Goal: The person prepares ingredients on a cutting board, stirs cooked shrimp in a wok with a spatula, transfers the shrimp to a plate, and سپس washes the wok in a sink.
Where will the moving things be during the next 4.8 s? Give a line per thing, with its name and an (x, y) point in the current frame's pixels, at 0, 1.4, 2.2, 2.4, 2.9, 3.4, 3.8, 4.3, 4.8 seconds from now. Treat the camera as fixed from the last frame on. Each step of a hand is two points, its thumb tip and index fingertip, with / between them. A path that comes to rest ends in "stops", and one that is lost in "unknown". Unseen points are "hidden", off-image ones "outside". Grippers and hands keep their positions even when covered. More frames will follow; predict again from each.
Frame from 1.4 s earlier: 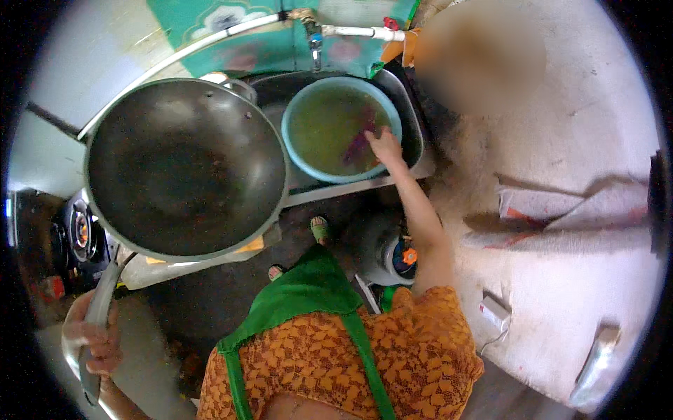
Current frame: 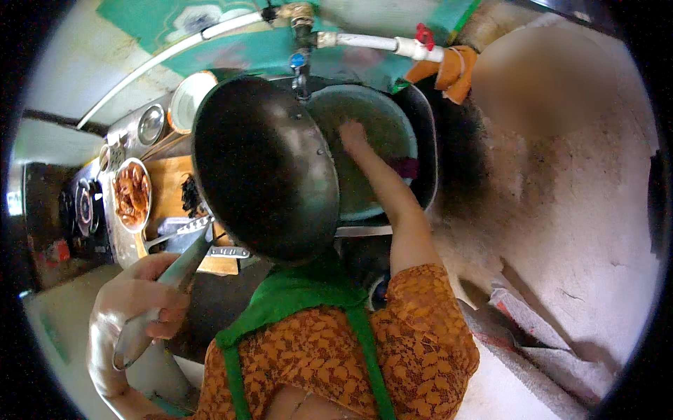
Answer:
dark metal wok: (265, 171) (306, 168) (313, 159) (318, 150) (330, 164) (309, 171) (300, 179) (304, 172) (303, 172)
steel wool scrubber: hidden (334, 119) (280, 118) (276, 120) (264, 125) (249, 131) (260, 153) (318, 115) (334, 212)
left hand: (184, 309)/(191, 285) (239, 282)/(243, 267) (246, 278)/(257, 259) (239, 267)/(249, 246) (251, 284)/(262, 264) (244, 283)/(252, 267) (240, 286)/(252, 267) (236, 288)/(254, 262) (238, 284)/(251, 259)
right hand: (344, 142)/(343, 135) (333, 141)/(330, 124) (285, 131)/(286, 114) (294, 199)/(284, 185) (290, 125)/(287, 102) (248, 142)/(249, 129) (255, 161)/(260, 154) (324, 132)/(317, 119) (337, 217)/(336, 206)

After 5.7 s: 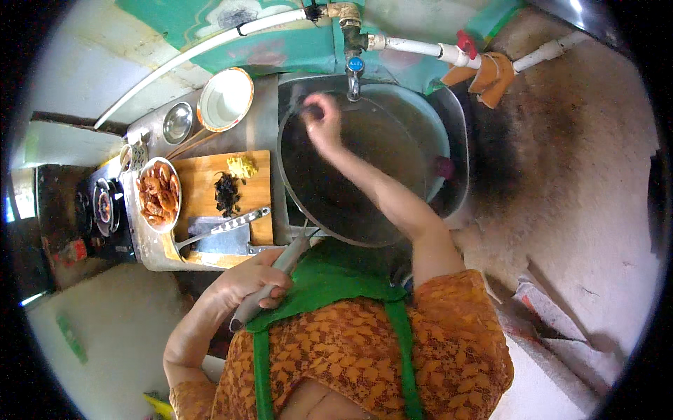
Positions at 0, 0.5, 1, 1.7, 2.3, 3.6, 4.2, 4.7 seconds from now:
steel wool scrubber: (309, 110) (302, 119) (406, 160) (383, 161) (312, 148) (341, 138) (359, 165) (359, 168)
right hand: (308, 113)/(309, 104) (297, 123)/(302, 114) (410, 178)/(402, 171) (389, 171)/(382, 165) (313, 157)/(314, 145) (333, 151)/(334, 140) (354, 173)/(354, 164) (359, 175)/(360, 169)

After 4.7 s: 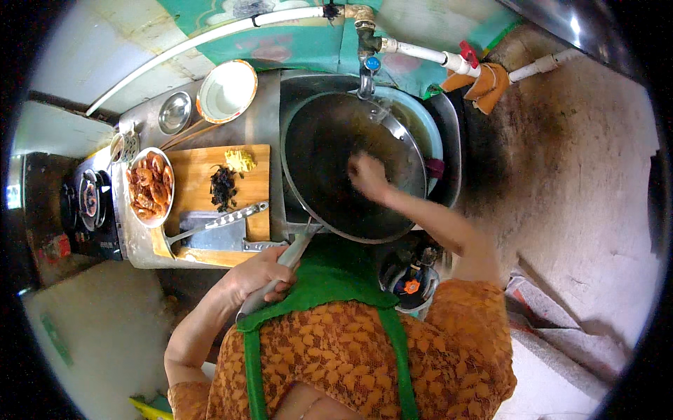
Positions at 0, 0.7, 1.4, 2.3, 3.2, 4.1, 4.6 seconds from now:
steel wool scrubber: (354, 168) (362, 201) (309, 144) (307, 166) (396, 159) (354, 120) (369, 181)
right hand: (355, 175)/(355, 169) (359, 203)/(358, 198) (307, 150)/(310, 144) (303, 172)/(303, 164) (398, 168)/(386, 157) (366, 142)/(352, 132) (365, 187)/(364, 179)

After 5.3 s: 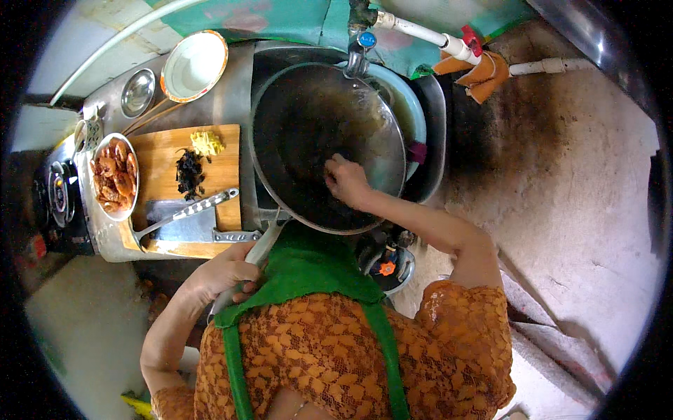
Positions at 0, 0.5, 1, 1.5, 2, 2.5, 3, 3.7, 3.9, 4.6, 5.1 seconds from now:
steel wool scrubber: (330, 172) (352, 124) (357, 143) (337, 123) (341, 112) (313, 101) (327, 72) (331, 207) (262, 171) (357, 188) (403, 160)
left hand: (258, 277)/(264, 264) (260, 276)/(266, 266) (260, 277)/(270, 265) (266, 276)/(277, 260) (267, 277)/(278, 260) (267, 278)/(272, 268) (270, 278)/(275, 267) (263, 275)/(266, 262) (260, 275)/(266, 262) (268, 280)/(264, 268) (266, 280)/(258, 271)
right hand: (332, 169)/(332, 160) (348, 131)/(347, 123) (353, 152)/(350, 141) (331, 139)/(333, 134) (338, 118)/(339, 112) (312, 104)/(315, 96) (326, 80)/(331, 77) (346, 209)/(339, 209) (272, 175)/(264, 171) (366, 188)/(367, 182) (399, 152)/(401, 148)

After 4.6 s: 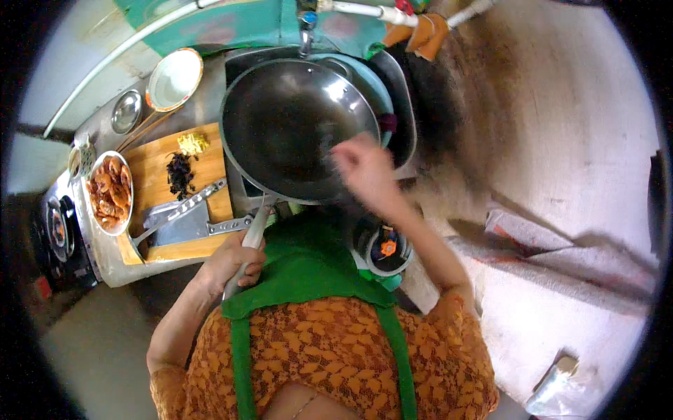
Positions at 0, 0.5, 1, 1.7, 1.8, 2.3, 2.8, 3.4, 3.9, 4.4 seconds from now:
dark metal wok: (300, 131) (292, 128) (286, 122) (243, 126) (241, 133) (297, 126) (339, 126) (298, 105) (313, 116) (276, 144)
steel wool scrubber: (333, 157) (375, 132) hidden hidden hidden hidden hidden hidden hidden hidden
left hand: (263, 257)/(258, 248) (261, 259)/(253, 253) (237, 269)/(230, 252) (189, 343)/(178, 312) (203, 350)/(192, 318) (269, 279)/(267, 259) (284, 245)/(274, 251) (287, 232)/(275, 230) (282, 237)/(276, 239) (269, 291)/(261, 285)
right hand: (342, 155)/(341, 150) (369, 126)/(370, 122) (353, 97)/(353, 85) (295, 33)/(308, 22) (296, 33)/(302, 20) (358, 34)/(354, 45) (369, 38)/(371, 42) (355, 22)/(348, 33) (350, 31)/(348, 42) (318, 66)/(316, 70)

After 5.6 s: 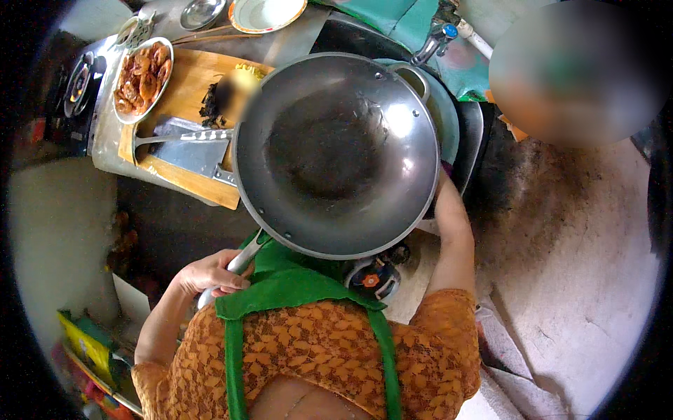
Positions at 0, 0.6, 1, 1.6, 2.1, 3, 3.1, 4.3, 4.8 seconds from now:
dark metal wok: (336, 155) (332, 160) (323, 169) (338, 169) (342, 170) (346, 172) (345, 171) (342, 167) (340, 166)
steel wool scrubber: hidden (455, 122) (353, 207) (328, 202) (337, 203) (311, 198) (306, 195) (289, 126) (386, 149)
left hand: (247, 286)/(238, 274) (240, 275)/(231, 265) (241, 260)/(237, 274) (251, 265)/(261, 271) (256, 269)/(266, 272) (257, 269)/(267, 275) (257, 269)/(267, 274) (258, 268)/(266, 267) (254, 264)/(261, 275)
right hand: (410, 119)/(412, 108) (457, 122)/(459, 110) (371, 220)/(370, 213) (347, 211)/(343, 208) (350, 214)/(348, 212) (330, 210)/(331, 208) (315, 205)/(318, 203) (285, 121)/(293, 119) (400, 159)/(390, 147)

